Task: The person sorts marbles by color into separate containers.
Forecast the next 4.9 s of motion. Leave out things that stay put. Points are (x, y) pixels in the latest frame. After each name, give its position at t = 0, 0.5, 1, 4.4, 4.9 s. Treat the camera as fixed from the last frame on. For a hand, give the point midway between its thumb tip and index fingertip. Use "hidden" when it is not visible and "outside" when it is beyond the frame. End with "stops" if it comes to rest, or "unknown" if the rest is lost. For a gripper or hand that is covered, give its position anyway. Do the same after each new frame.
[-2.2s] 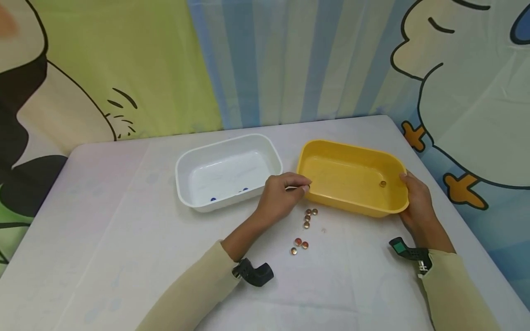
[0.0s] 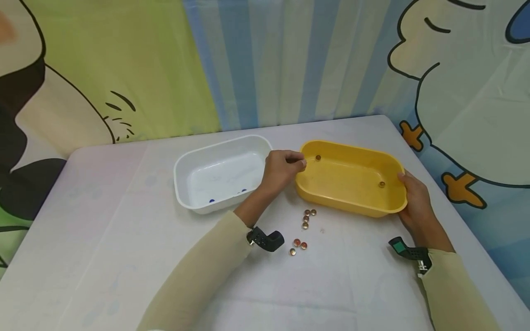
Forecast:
amber glass marble: (296, 243) (296, 243) (296, 243) (298, 212) (302, 203)
left hand: (303, 161) (302, 166) (302, 180) (298, 211) (303, 203)

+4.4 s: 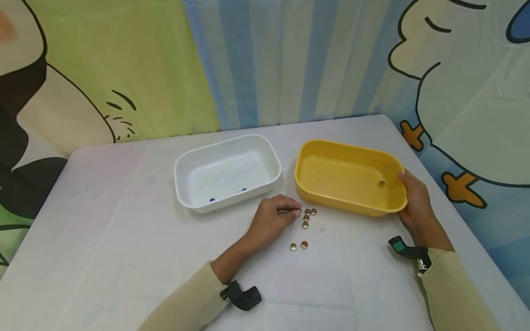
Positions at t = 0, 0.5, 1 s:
amber glass marble: (298, 211) (302, 202) (307, 190)
left hand: (298, 210) (302, 202) (308, 188)

